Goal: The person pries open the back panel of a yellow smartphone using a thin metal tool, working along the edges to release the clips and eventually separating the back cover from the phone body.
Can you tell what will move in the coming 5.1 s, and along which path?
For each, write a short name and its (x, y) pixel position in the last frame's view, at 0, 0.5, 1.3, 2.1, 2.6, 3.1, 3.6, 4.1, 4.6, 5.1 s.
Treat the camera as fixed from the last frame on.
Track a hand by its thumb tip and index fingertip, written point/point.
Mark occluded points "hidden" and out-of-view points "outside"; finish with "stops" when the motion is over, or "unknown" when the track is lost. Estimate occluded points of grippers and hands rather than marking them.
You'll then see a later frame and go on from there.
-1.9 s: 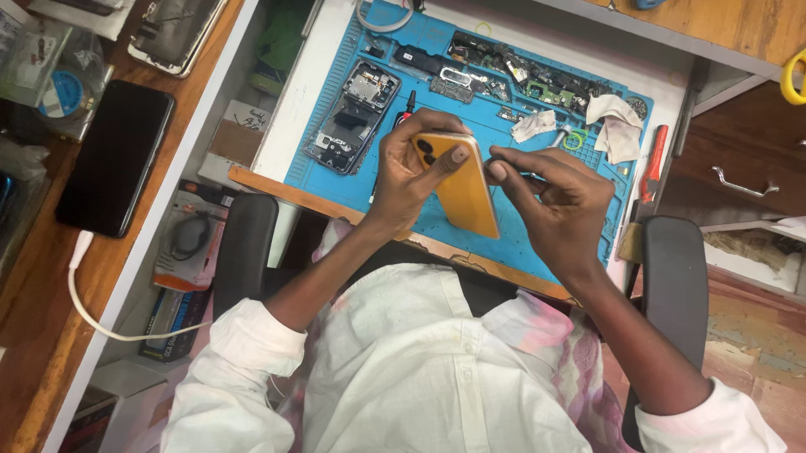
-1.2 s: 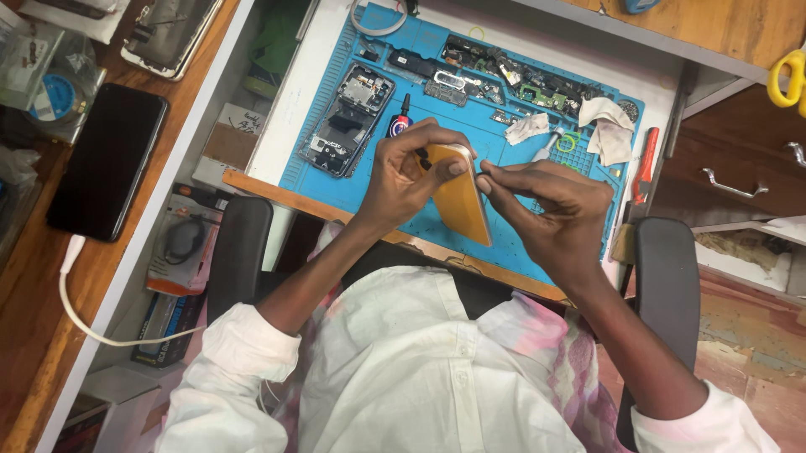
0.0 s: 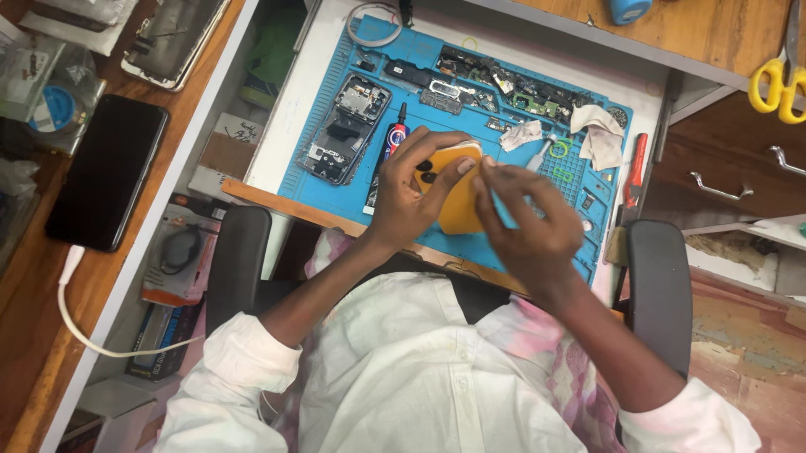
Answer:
yellow smartphone: (453, 189) (452, 177) (470, 180) (490, 148) (488, 151) (492, 149) (495, 148) (498, 151) (531, 137) (522, 157)
thin metal pry tool: (484, 164) (597, 176) (605, 181) (605, 181) (605, 181) (605, 181) (605, 181) (605, 181) hidden hidden
white SIM tray: hidden hidden hidden (445, 140) (445, 144) (452, 143) (451, 143) (454, 144) (453, 157) (450, 161)
left hand: (468, 164)/(466, 142) (441, 131)/(449, 120) (441, 138)/(439, 105) (447, 139)/(447, 143) (447, 144)/(447, 148) (449, 145)/(443, 126) (444, 150)/(447, 132) (442, 153)/(450, 134) (445, 159)/(448, 145) (448, 187)/(440, 154)
right hand: (480, 178)/(486, 163) (603, 175)/(608, 163) (452, 236)/(475, 155) (466, 206)/(518, 128) (470, 209)/(515, 129) (478, 205)/(526, 125) (482, 206)/(526, 126) (487, 208)/(528, 127) (513, 194)/(560, 114) (531, 217)/(544, 123)

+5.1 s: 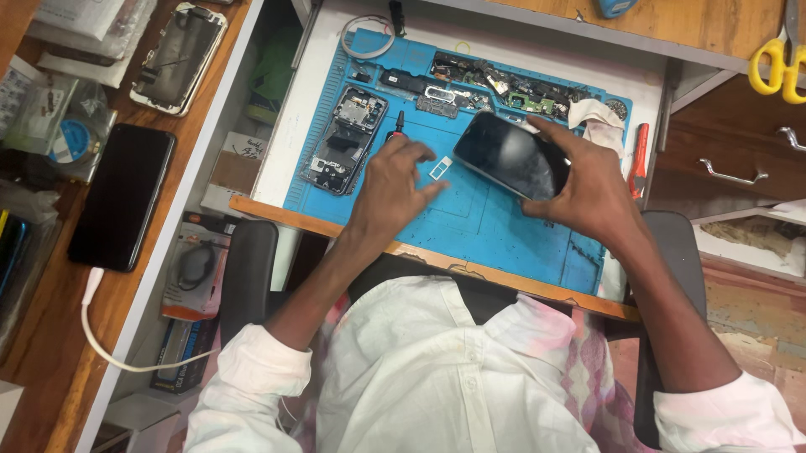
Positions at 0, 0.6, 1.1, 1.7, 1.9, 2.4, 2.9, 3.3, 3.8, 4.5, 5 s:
yellow smartphone: (511, 156) (435, 145) (419, 139) (411, 147) (410, 146) (409, 149) (400, 155) (397, 155) (398, 158) (406, 161) (409, 169)
thin metal pry tool: hidden hidden (584, 171) (458, 189) (459, 189) (461, 191) (454, 191) (453, 192) (448, 190) (453, 183) (460, 179)
left hand: (442, 190)/(432, 158) (450, 158)/(454, 147) (401, 117)/(423, 153) (437, 144)/(424, 130) (436, 144)/(422, 131) (442, 149)/(417, 128) (440, 153)/(411, 132) (435, 154)/(404, 128) (425, 150)/(403, 134) (434, 154)/(408, 133) (431, 156)/(425, 153)
right hand: (525, 214)/(531, 120) (586, 159)/(597, 148) (581, 171)/(593, 157) (470, 195)/(467, 182) (472, 196)/(469, 182) (467, 198)/(471, 189) (462, 204)/(463, 196) (455, 203)/(462, 199) (456, 198)/(460, 188) (457, 194)/(460, 189) (468, 189)/(468, 171)

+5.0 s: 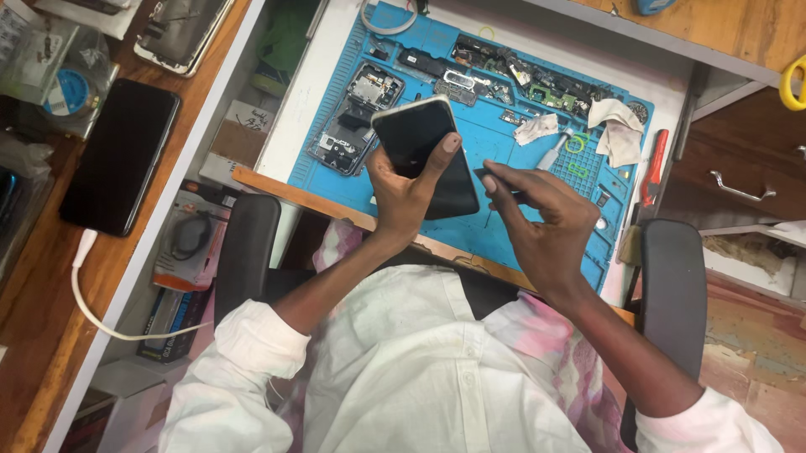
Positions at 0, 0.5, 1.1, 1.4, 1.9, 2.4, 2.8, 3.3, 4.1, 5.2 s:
yellow smartphone: (426, 157) (436, 179) (443, 177) (446, 193) (450, 190) (454, 190) (448, 191) (455, 184) (459, 194) (475, 203)
thin metal pry tool: (481, 172) (479, 184) (483, 174) (489, 164) (493, 176) (497, 191) (487, 191) (515, 182) hidden (517, 197)
left hand: (451, 145)/(444, 142) (464, 165)/(453, 165) (455, 153)/(456, 149) (457, 147)/(438, 171) (471, 178)/(442, 175) (490, 206)/(452, 184) (487, 205)/(435, 186) (490, 207)/(447, 143) (490, 206)/(448, 160) (510, 222)/(467, 175)
right hand: (487, 184)/(488, 165) (479, 192)/(487, 190) (489, 183)/(497, 174) (496, 173)/(499, 160) (495, 184)/(506, 176) (487, 206)/(495, 200) (493, 200)/(497, 193) (521, 180)/(523, 169) (505, 200)/(492, 186) (530, 199)/(537, 189)

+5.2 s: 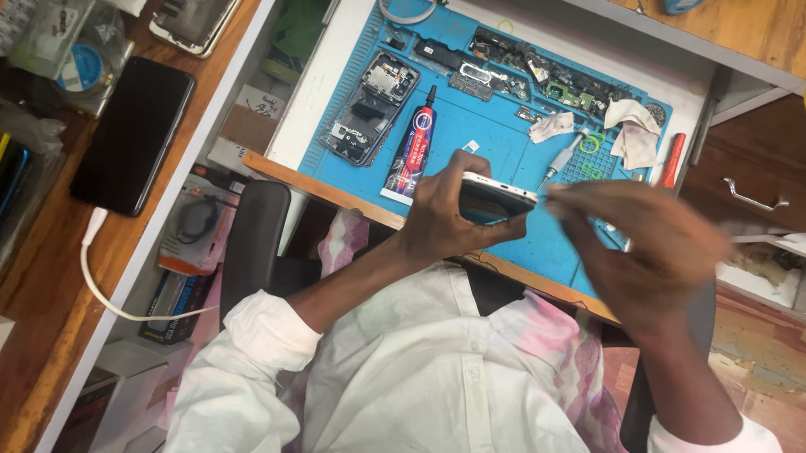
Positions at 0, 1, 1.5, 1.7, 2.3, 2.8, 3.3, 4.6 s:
yellow smartphone: (492, 201) (491, 209) (493, 213) (508, 212) (514, 207) (516, 207) (526, 203) (424, 139)
thin metal pry tool: (542, 198) hidden hidden hidden (530, 197) hidden hidden (498, 201)
left hand: (527, 222)/(486, 172) (531, 242)/(496, 189) (530, 239)/(501, 194) (538, 239)/(517, 181) (541, 241)/(526, 174) (545, 236)/(538, 161) (522, 240)/(531, 152) (452, 135)/(412, 104)
right hand: (554, 201)/(563, 190) (522, 219)/(516, 206) (518, 227)/(509, 207) (528, 207)/(529, 189) (541, 204)/(547, 195) (541, 204)/(528, 185) (513, 206)/(566, 196) (505, 201)/(501, 185)

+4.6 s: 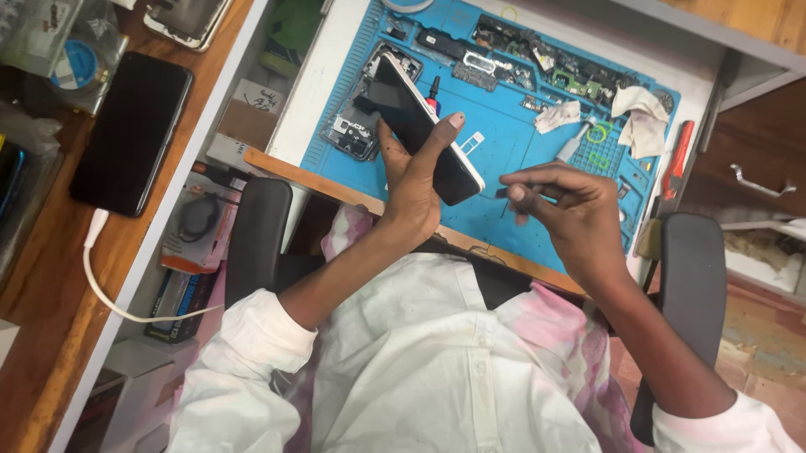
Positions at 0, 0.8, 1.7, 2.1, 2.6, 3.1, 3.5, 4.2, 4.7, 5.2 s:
yellow smartphone: (426, 130) (426, 130) (421, 146) (445, 126) (446, 127) (478, 154) (480, 157) (491, 160) (505, 172) (504, 171)
thin metal pry tool: (501, 193) (499, 195) (494, 193) (514, 181) (510, 181) (522, 181) (527, 180) (547, 182) (549, 161) (547, 166)
left hand: (454, 126)/(412, 94) (466, 135)/(408, 93) (475, 152)/(398, 105) (501, 171)/(417, 75) (501, 177)/(421, 69) (532, 214)/(458, 82) (540, 211)/(444, 82) (523, 217)/(475, 88) (530, 234)/(499, 108) (528, 234)/(497, 106)
right hand: (509, 192)/(504, 176) (505, 204)/(514, 196) (502, 205)/(508, 191) (522, 191)/(526, 174) (517, 190)/(525, 175) (532, 190)/(540, 179) (534, 192)/(541, 185) (551, 183)/(565, 177) (556, 170)/(568, 156) (553, 175)/(563, 165)

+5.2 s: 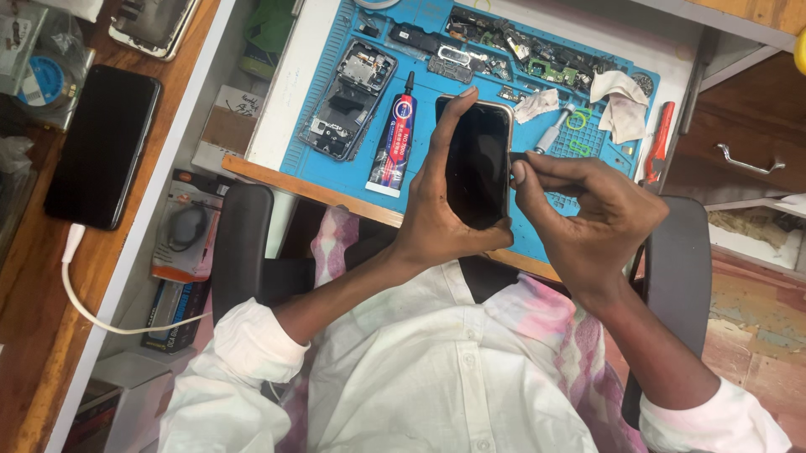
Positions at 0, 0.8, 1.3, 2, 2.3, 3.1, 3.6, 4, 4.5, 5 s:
yellow smartphone: (476, 164) (456, 169) (474, 168) (477, 171) (479, 173) (483, 165) (487, 168) (491, 175) (492, 168) (489, 160)
thin metal pry tool: (518, 156) (515, 156) (513, 156) (524, 147) (522, 152) (535, 152) (545, 153) (546, 143) (542, 153) (555, 153)
left hand: (506, 226)/(464, 99) (516, 217)/(435, 128) (508, 230)/(456, 107) (520, 237)/(460, 108) (511, 235)/(437, 102) (502, 221)/(441, 116) (505, 239)/(444, 89) (510, 248)/(456, 99) (504, 248)/(452, 92) (488, 215)/(453, 104)
right hand: (524, 165)/(534, 155) (490, 171)/(502, 173) (517, 162)/(532, 156) (528, 156)/(540, 148) (525, 161)/(541, 160) (541, 160)/(555, 165) (560, 156)/(567, 149) (560, 144)/(564, 128) (556, 153)/(562, 146) (553, 153)/(566, 159)

